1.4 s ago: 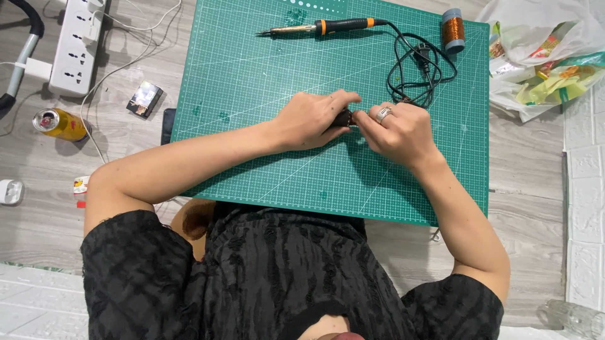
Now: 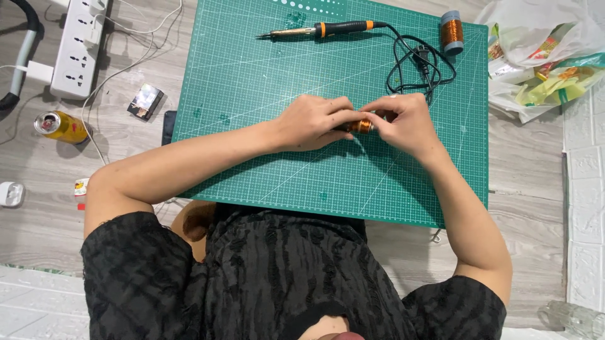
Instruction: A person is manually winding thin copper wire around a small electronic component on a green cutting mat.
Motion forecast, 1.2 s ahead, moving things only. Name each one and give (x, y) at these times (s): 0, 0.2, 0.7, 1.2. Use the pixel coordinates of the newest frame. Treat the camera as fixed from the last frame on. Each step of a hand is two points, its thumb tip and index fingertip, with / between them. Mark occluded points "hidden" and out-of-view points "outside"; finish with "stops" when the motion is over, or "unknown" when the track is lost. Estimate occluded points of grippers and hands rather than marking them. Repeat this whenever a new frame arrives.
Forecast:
small copper-wound electronic component: (357, 126) (358, 123) (346, 115) (351, 101)
left hand: (354, 134)/(362, 116) (352, 130)/(362, 116) (353, 124)/(352, 105) (349, 107)/(352, 95)

